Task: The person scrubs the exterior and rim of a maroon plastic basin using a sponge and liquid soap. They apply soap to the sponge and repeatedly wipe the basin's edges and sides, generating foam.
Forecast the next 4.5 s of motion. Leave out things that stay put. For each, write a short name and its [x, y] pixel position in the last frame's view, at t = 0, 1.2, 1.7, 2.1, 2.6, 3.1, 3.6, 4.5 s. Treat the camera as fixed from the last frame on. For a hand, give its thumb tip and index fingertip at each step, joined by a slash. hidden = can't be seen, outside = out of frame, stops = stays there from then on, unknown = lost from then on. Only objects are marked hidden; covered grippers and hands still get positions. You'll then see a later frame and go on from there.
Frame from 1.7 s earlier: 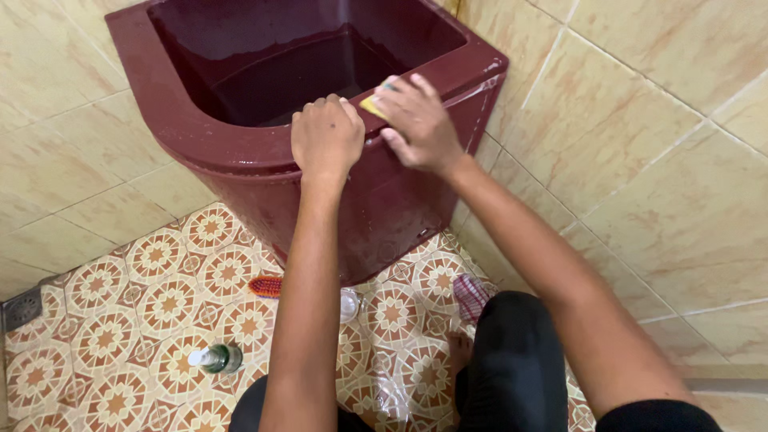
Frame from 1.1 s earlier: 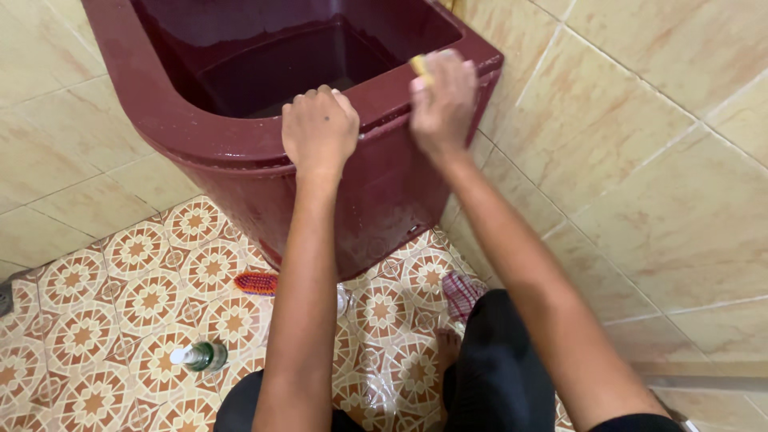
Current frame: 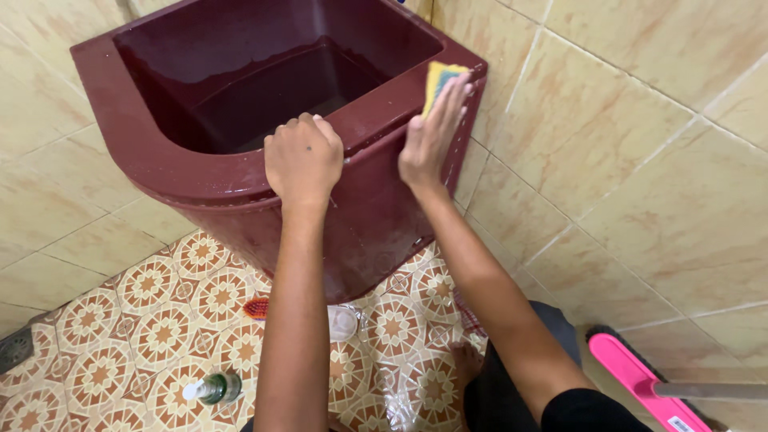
yellow and blue-green sponge: [443, 86] [442, 134] [443, 154] [416, 154] [434, 189] [449, 163] [437, 170] [412, 100]
right hand: [419, 115]/[457, 78] [430, 150]/[449, 132] [434, 159]/[450, 150] [403, 166]/[422, 145] [429, 186]/[439, 179] [438, 173]/[456, 159] [434, 168]/[445, 161] [404, 118]/[410, 94]

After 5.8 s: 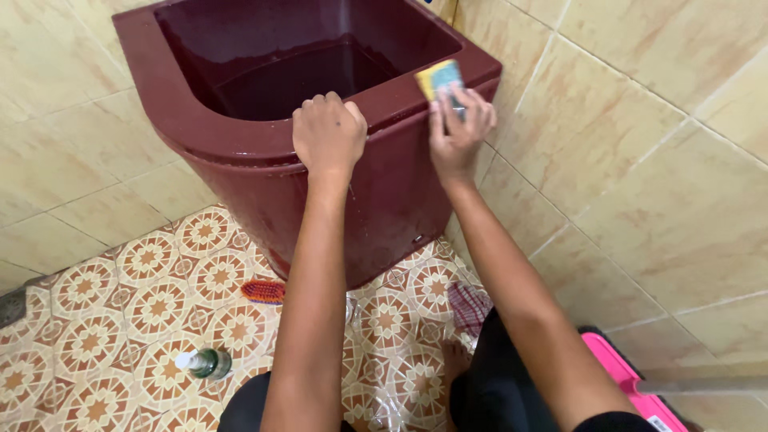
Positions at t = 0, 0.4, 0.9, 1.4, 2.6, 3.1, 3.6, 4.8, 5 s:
yellow and blue-green sponge: [442, 84] [466, 117] [433, 81] [334, 125] [184, 96] [262, 156] [200, 162] [252, 224] [245, 210]
left hand: [340, 103]/[338, 116] [350, 107]/[344, 97] [313, 124]/[300, 123] [304, 104]/[306, 107] [182, 104]/[196, 102] [310, 174]/[274, 149] [225, 170]/[189, 160] [281, 223]/[246, 223] [268, 211]/[237, 208]
right hand: [435, 108]/[441, 94] [459, 118]/[478, 109] [436, 88]/[433, 78] [348, 127]/[338, 113] [360, 91]/[370, 103] [354, 90]/[368, 102] stops

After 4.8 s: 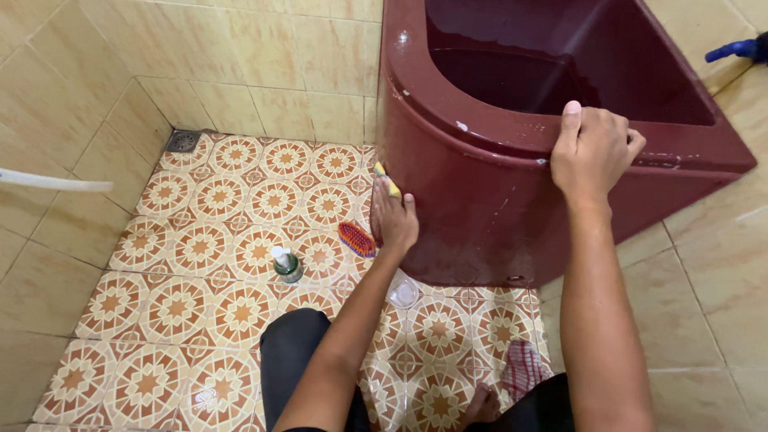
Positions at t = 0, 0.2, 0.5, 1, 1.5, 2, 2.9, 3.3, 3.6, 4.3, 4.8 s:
yellow and blue-green sponge: [386, 181] [390, 167] [433, 142] [423, 186] [449, 172] [414, 203] [523, 142] [506, 147] [605, 159] [534, 154] [697, 166]
left hand: [410, 194]/[382, 177] [408, 179]/[385, 161] [467, 179]/[430, 141] [454, 205]/[423, 183] [490, 206]/[455, 175] [445, 223]/[409, 200] [515, 124]/[515, 88] [512, 82]/[504, 103] [535, 101]/[494, 118] [522, 95]/[490, 117] [528, 94]/[493, 118]
right hand: [573, 107]/[568, 127] [568, 108]/[568, 123] [566, 115]/[566, 119] [566, 127]/[567, 109] [567, 130]/[569, 111] [566, 130]/[568, 110] [573, 118]/[577, 101] [484, 151]/[510, 115] [586, 162]/[609, 135] [507, 154]/[525, 133] [687, 161]/[702, 142]

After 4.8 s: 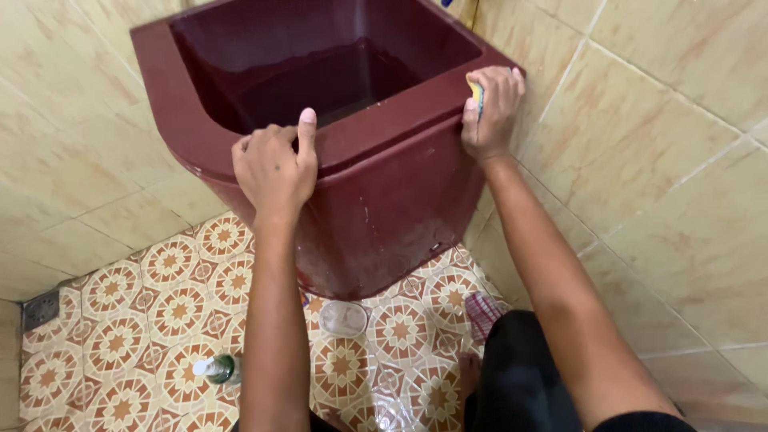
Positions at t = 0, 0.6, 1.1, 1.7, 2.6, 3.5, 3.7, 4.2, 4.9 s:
yellow and blue-green sponge: [479, 96] [397, 142] [462, 179] [421, 150] [404, 182] [454, 131] [468, 165] [466, 157] [459, 93]
right hand: [469, 97]/[473, 75] [372, 160]/[413, 127] [456, 164]/[476, 168] [409, 173]/[444, 149] [383, 205]/[409, 179] [429, 156]/[459, 129] [447, 170]/[474, 161] [450, 156]/[473, 151] [428, 109]/[451, 76]

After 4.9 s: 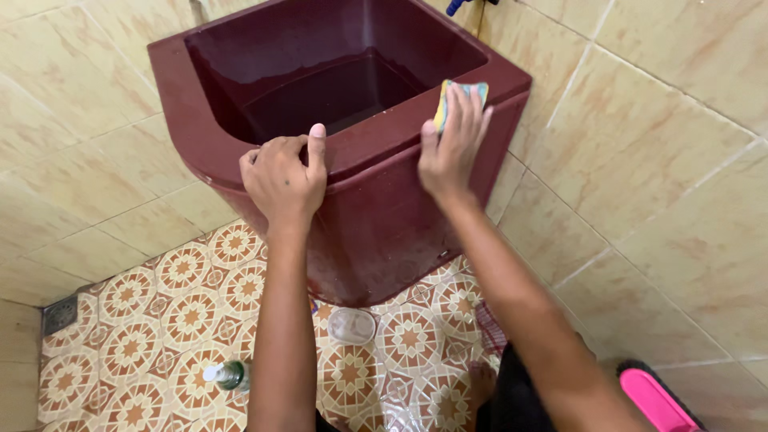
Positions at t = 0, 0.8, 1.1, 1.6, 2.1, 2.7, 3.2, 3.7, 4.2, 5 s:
yellow and blue-green sponge: [460, 104] [416, 113] [488, 80] [403, 127] [428, 119] [491, 76] [493, 77] [494, 77] [465, 99] [425, 111]
left hand: [317, 129]/[307, 146] [342, 121]/[321, 145] [346, 121]/[325, 147] [342, 120]/[323, 143] stops
right hand: [430, 121]/[452, 88] [407, 135]/[412, 108] [478, 95]/[482, 80] [383, 143]/[388, 128] [417, 135]/[420, 117] [482, 92]/[482, 77] [482, 93]/[482, 76] [483, 92]/[483, 77] [450, 119]/[454, 100] [420, 127]/[418, 109]

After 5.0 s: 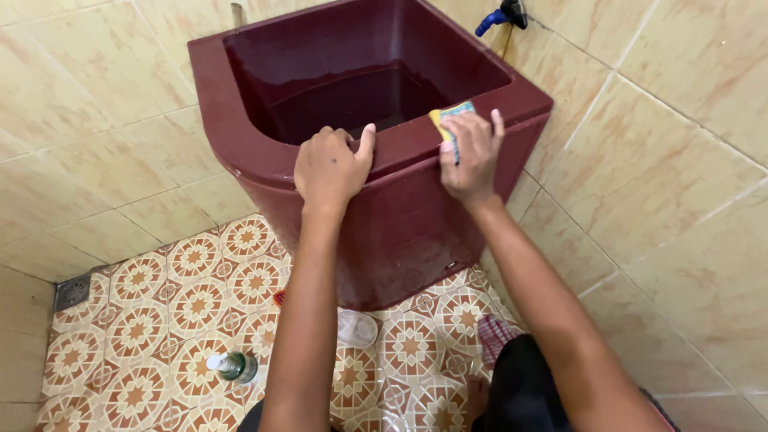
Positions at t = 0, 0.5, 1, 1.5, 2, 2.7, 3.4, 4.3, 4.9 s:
yellow and blue-green sponge: [452, 125] [511, 92] [399, 140] [515, 90] [393, 144] [518, 135] [475, 201] [435, 186] [488, 181]
left hand: [370, 128]/[349, 147] [369, 127]/[350, 147] [360, 129]/[348, 149] [363, 125]/[348, 142] [357, 128]/[349, 143] [354, 131]/[348, 146] [373, 214]/[313, 201] [352, 244]/[313, 215] [361, 242]/[325, 215]
right hand: [446, 139]/[446, 121] [505, 107]/[502, 92] [392, 157]/[392, 136] [497, 99]/[499, 87] [373, 170]/[382, 138] [486, 154]/[521, 133] [485, 194]/[482, 197] [428, 204]/[443, 181] [477, 191]/[499, 174]

